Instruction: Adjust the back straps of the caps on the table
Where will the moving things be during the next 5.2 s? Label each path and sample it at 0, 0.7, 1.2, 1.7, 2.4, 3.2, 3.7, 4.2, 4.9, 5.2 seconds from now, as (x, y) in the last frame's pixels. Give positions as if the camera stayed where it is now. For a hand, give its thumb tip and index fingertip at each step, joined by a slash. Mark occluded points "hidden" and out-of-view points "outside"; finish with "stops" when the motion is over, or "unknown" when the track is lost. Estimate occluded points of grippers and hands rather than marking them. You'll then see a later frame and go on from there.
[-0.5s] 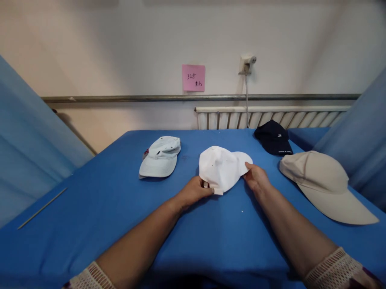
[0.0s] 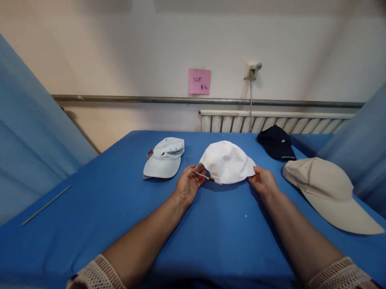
white CK logo cap: (226, 162) (222, 163) (210, 156) (206, 156) (248, 129) (242, 138) stops
pale blue cap: (165, 157) (165, 157) (165, 157) (165, 157) (165, 157) (165, 157) (165, 157) (167, 152) (213, 165) (210, 173)
left hand: (197, 169)/(197, 167) (190, 163)/(200, 161) (198, 167)/(199, 159) (192, 164)/(193, 155) (205, 173)/(210, 170) (209, 175)/(211, 173) (194, 169)/(195, 164) (168, 157)/(163, 154) (190, 164)/(194, 162) (187, 162)/(190, 158)
right hand: (251, 168)/(250, 161) (246, 170)/(244, 163) (235, 174)/(237, 166) (237, 170)/(239, 170) (249, 149)/(251, 151) (246, 153)/(246, 153) (223, 177)/(223, 172) (218, 179)/(218, 177) (249, 162)/(250, 160) (240, 164)/(240, 162)

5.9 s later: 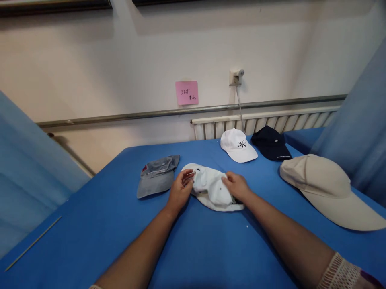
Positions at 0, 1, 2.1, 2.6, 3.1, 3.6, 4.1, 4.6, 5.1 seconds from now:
pale blue cap: (210, 186) (213, 171) (213, 169) (213, 169) (214, 169) (212, 169) stops
left hand: (194, 180)/(192, 172) (210, 193)/(206, 171) (219, 213)/(220, 203) (216, 201)/(211, 203) (211, 191)/(207, 193) (210, 189)/(208, 190) (212, 192)/(214, 193) stops
right hand: (223, 178)/(227, 183) (226, 176)/(222, 175) (222, 188)/(221, 189) (221, 200)/(222, 192) (223, 196)/(224, 194) (221, 187)/(223, 188) (220, 186)/(221, 187) (218, 188)/(220, 188) (219, 193)/(216, 189)

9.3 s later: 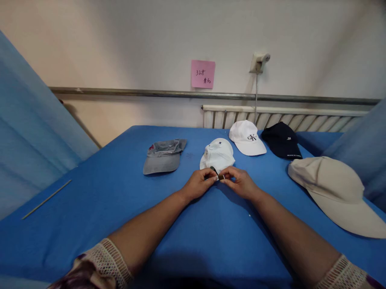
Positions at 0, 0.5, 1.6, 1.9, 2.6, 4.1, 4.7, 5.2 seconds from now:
left hand: (218, 179)/(218, 180) (216, 180)/(216, 182) (219, 181)/(220, 178) (218, 178)/(218, 174) (212, 170)/(208, 167) (214, 172)/(216, 171) (214, 173)/(213, 172) (216, 176)/(217, 172)
right hand: (223, 181)/(221, 179) (222, 180)/(222, 178) (221, 181)/(220, 177) (221, 181)/(216, 172) (225, 167)/(225, 170) (226, 170)/(227, 166) (221, 170)/(222, 172) (221, 169)/(223, 172)

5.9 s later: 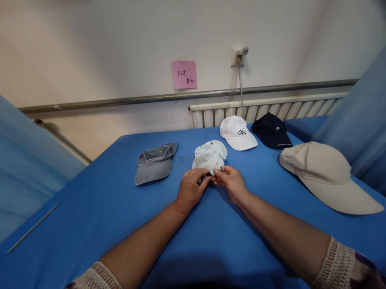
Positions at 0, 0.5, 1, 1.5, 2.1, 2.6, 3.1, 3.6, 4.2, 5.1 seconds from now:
left hand: (210, 178)/(211, 174) (210, 178)/(212, 174) (211, 178)/(213, 174) (205, 171)/(206, 164) (214, 176)/(211, 172) (214, 176)/(210, 175) (212, 174)/(209, 174) (212, 175)/(207, 175) stops
right hand: (213, 170)/(217, 173) (213, 169)/(219, 174) (213, 169)/(218, 173) (215, 167)/(218, 171) (213, 170)/(214, 173) (213, 171)/(214, 171) (213, 169)/(214, 172) (209, 177)/(211, 171) (219, 164)/(217, 165) (218, 170)/(216, 164)

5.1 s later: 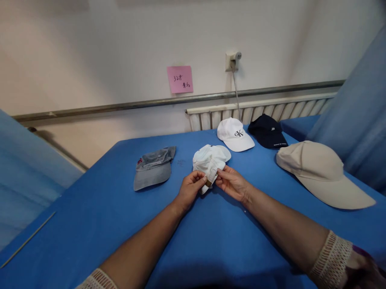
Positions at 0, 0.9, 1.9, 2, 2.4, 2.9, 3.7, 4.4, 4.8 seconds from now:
pale blue cap: (210, 161) (212, 160) (213, 160) (213, 160) (214, 161) (214, 162) (215, 162) (214, 165) (209, 169)
left hand: (209, 178)/(207, 180) (206, 177)/(205, 174) (207, 178)/(207, 183) (206, 179)/(206, 184) (205, 179)/(203, 186) (207, 176)/(204, 181) (206, 176)/(205, 176) (200, 172)/(193, 165) (188, 166)/(185, 161)
right hand: (217, 172)/(215, 166) (215, 172)/(218, 171) (211, 175)/(213, 170) (211, 176)/(212, 171) (210, 179)/(210, 174) (210, 177)/(211, 172) (209, 176)/(211, 178) (209, 181)/(209, 169) (215, 182)/(213, 171)

